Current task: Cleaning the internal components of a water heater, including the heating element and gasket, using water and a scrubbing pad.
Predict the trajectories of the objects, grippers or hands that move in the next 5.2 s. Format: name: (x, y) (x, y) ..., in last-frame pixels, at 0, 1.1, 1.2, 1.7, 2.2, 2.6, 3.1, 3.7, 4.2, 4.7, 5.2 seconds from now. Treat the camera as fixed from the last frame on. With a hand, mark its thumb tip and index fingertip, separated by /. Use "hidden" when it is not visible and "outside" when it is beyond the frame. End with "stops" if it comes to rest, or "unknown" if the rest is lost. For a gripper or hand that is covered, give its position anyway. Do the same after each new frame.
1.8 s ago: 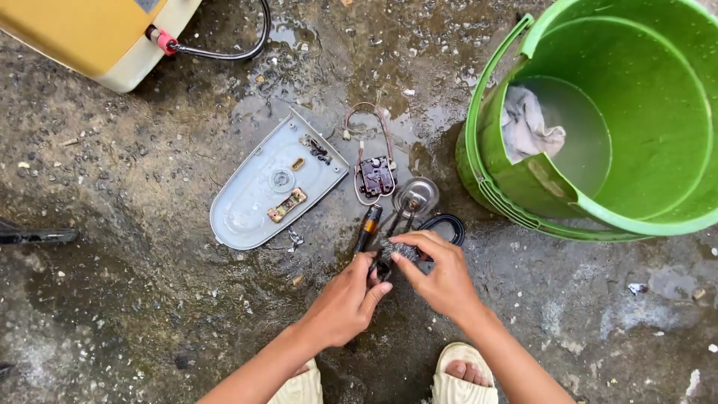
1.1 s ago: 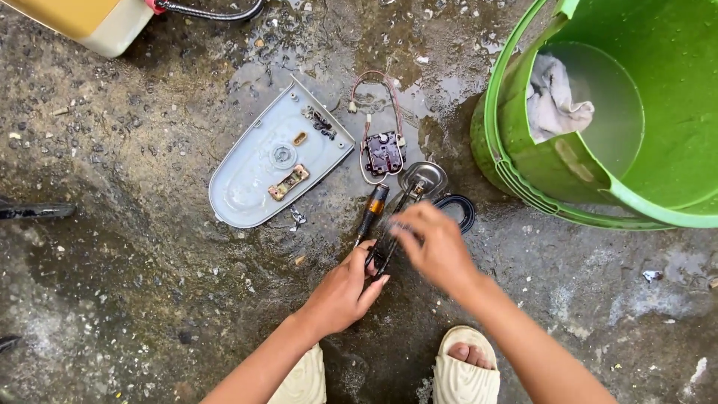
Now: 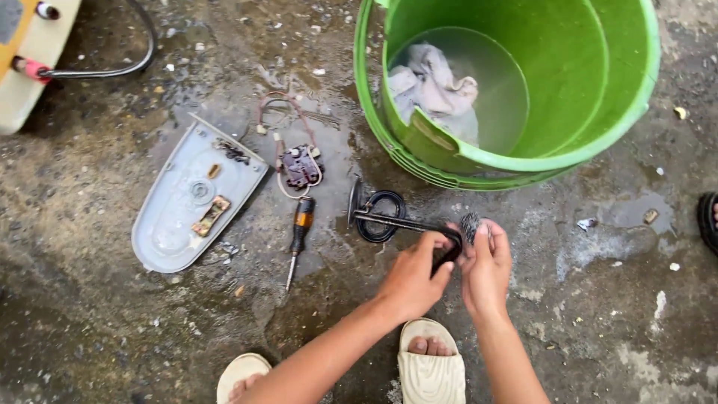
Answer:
black looped heating element with metal flange: (406, 223) (393, 294) (356, 271) (393, 293) (358, 243) (365, 231) (366, 218) (357, 212) (405, 246) (467, 259) (429, 182)
steel wool scrubbing pad: (471, 228) (460, 233) (452, 238) (433, 239) (422, 238) (422, 231) (417, 230) (416, 216) (415, 230) (433, 235) (436, 221)
left hand: (448, 267)/(445, 246) (377, 230)/(390, 235) (384, 226)/(395, 231) (380, 218)/(396, 229) (386, 200)/(401, 220) (384, 211)/(396, 224) (375, 210)/(388, 224) (373, 207)/(380, 212) (351, 200)/(365, 179) (384, 201)/(383, 197) (380, 217)/(392, 197)
right hand: (483, 230)/(481, 224) (462, 238)/(463, 221) (445, 244)/(447, 226) (422, 241)/(423, 227) (421, 247)/(412, 231) (415, 237)/(408, 226) (406, 235)/(399, 231) (413, 226)/(405, 219) (404, 231)/(397, 219) (416, 236)/(407, 231) (421, 225)/(418, 206)

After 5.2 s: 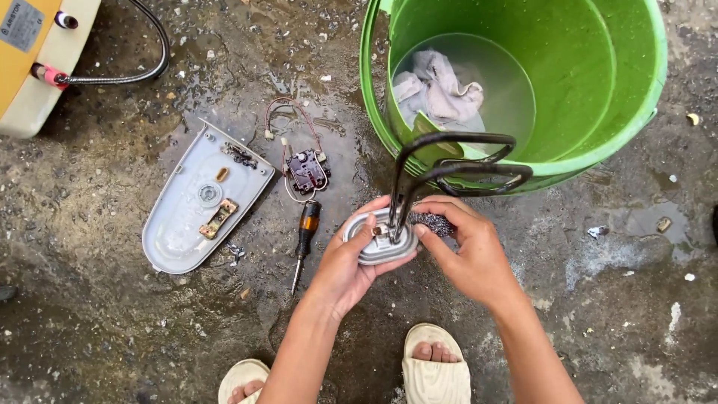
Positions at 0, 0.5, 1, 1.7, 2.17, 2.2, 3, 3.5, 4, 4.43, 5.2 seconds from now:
black looped heating element with metal flange: (426, 185) (373, 237) (393, 234) (401, 237) (400, 236) (399, 236) (401, 225) (400, 224) (397, 231) (400, 240) (391, 234)
steel wool scrubbing pad: (432, 223) (383, 266) (381, 261) (380, 261) (377, 260) (378, 263) (378, 246) (380, 257) (376, 258) (378, 268) (386, 269)
left hand: (376, 219)/(390, 199) (336, 262)/(347, 254) (355, 242)/(354, 235) (351, 223)/(342, 238) (354, 225)/(342, 238) (354, 225)/(342, 238) (352, 224)/(340, 234) (348, 223)/(336, 230) (350, 225)/(342, 237) (351, 225)/(340, 241) (335, 240)/(345, 249)
right hand: (418, 227)/(415, 209) (374, 280)/(367, 263) (370, 259)/(369, 249) (371, 260)/(368, 248) (369, 258)/(366, 256) (368, 259)/(365, 258) (375, 247)/(372, 243) (370, 258)/(366, 256) (368, 264)/(366, 259) (367, 263)/(366, 264) (375, 264)/(371, 257)

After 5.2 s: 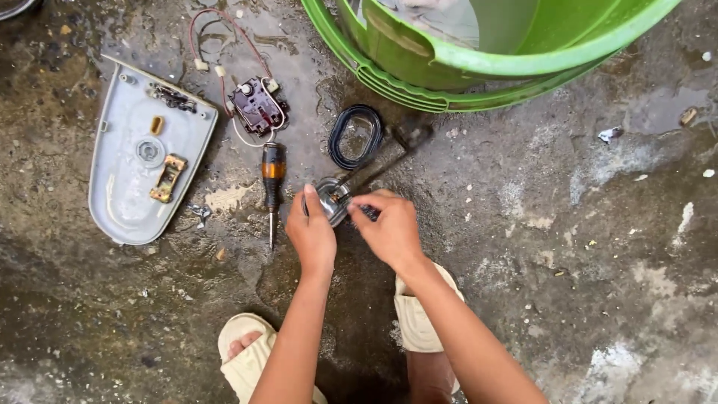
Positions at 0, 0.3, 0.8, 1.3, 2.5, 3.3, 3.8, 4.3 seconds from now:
black looped heating element with metal flange: (370, 171) (384, 165) (380, 167) (384, 165) (389, 166) (382, 166) (358, 170) outside
steel wool scrubbing pad: (367, 211) (376, 205) (368, 212) (368, 212) (374, 210) (366, 229) (371, 223) outside
left hand: (305, 187)/(320, 194) (320, 198)/(330, 193) (319, 191)/(336, 201) (322, 199)/(340, 209) (326, 202)/(343, 209) (321, 204)/(340, 208) (317, 213)/(336, 207) (64, 38)/outside
right hand: (354, 207)/(349, 201) (378, 197)/(372, 195) (364, 215)/(355, 202) (361, 213)/(358, 204) (366, 210)/(363, 209) (351, 234)/(349, 230) (357, 223)/(354, 215) outside

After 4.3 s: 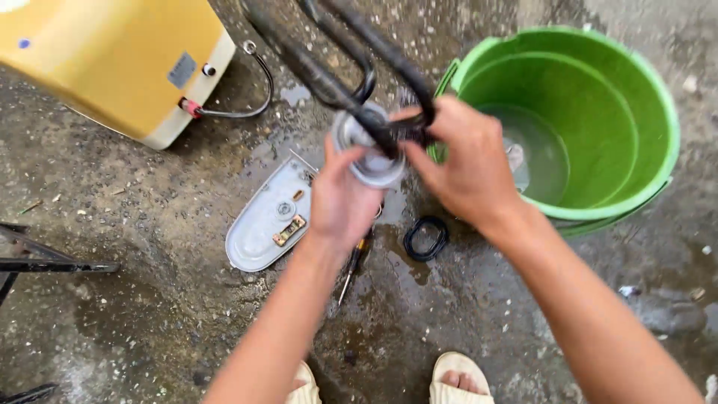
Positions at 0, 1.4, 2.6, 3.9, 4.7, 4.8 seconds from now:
black looped heating element with metal flange: (353, 84) (269, 98) (274, 114) (265, 179) (261, 187) (257, 204)
steel wool scrubbing pad: (411, 132) (288, 164) (301, 166) hidden (327, 162) (325, 163)
left hand: (364, 149)/(356, 128) (227, 130)/(253, 120) (240, 142)/(271, 135) (217, 127)/(241, 111) (219, 130)/(252, 130) (214, 125)/(251, 124)
right hand: (405, 145)/(391, 119) (277, 164)/(259, 143) (285, 164)/(285, 151) (283, 181)/(309, 167) (292, 170)/(323, 148) (278, 205)/(302, 178)

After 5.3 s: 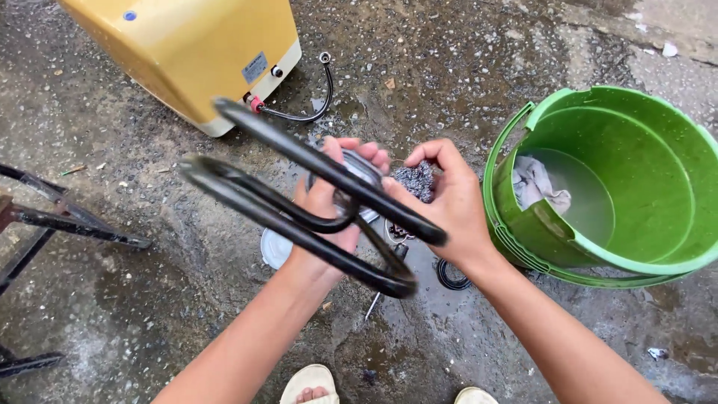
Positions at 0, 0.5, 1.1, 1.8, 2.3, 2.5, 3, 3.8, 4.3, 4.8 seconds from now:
black looped heating element with metal flange: (331, 200) (322, 180) (362, 199) (360, 151) (359, 126) (369, 143) (401, 154) (413, 149) (488, 201) (539, 226)
steel wool scrubbing pad: (413, 182) (404, 192) (414, 187) (426, 181) (427, 194) (420, 212) (416, 194) (424, 212) (412, 229) (439, 196)
left hand: (330, 137)/(355, 142) (323, 144)/(347, 136) (320, 127)/(355, 124) (348, 139)/(376, 141) (371, 156)/(392, 160) (377, 165)/(399, 183) (370, 156)/(396, 204) (346, 146)/(351, 203) (371, 154)/(376, 210) (422, 181)/(406, 239)
right hand: (392, 176)/(414, 156) (384, 198)/(402, 163) (383, 190)/(387, 197) (399, 178)/(399, 168) (406, 195)/(400, 188) (402, 220)/(391, 214) (399, 203)/(399, 201) (408, 216)/(419, 186) (407, 225)/(399, 221) (429, 170)/(418, 176)

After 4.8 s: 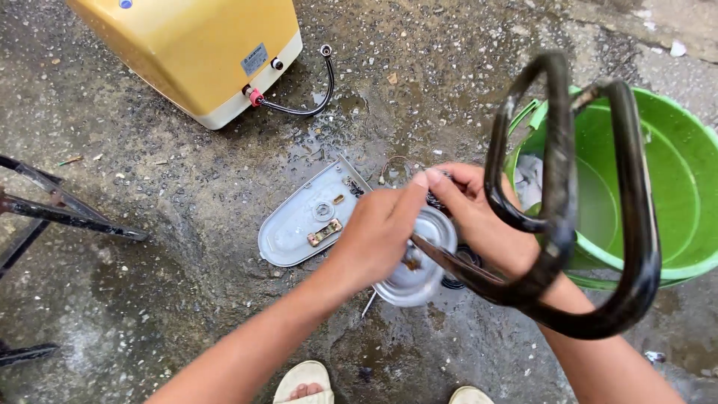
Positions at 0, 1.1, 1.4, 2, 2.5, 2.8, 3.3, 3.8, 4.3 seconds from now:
black looped heating element with metal flange: (538, 230) (459, 168) (414, 225) (428, 286) (476, 241) (468, 226) (470, 213) (461, 204) (445, 212)
steel wool scrubbing pad: (438, 196) (405, 230) (427, 208) (433, 193) (421, 191) (415, 197) (404, 207) (393, 218) (396, 197)
left hand: (420, 181)/(403, 239) (361, 180)/(384, 182) (349, 154)/(358, 174) (392, 165)/(399, 185) (362, 156)/(374, 199) (347, 152)/(363, 192) (334, 131)/(362, 171) (338, 121)/(356, 168) (319, 130)/(344, 172)
right hand: (427, 170)/(416, 175) (407, 207)/(392, 219) (417, 209)/(418, 195) (419, 192)/(416, 191) (401, 188)/(403, 190) (403, 199)/(399, 213) (398, 175)/(391, 195) (389, 193)/(386, 206) (374, 193)/(375, 180)

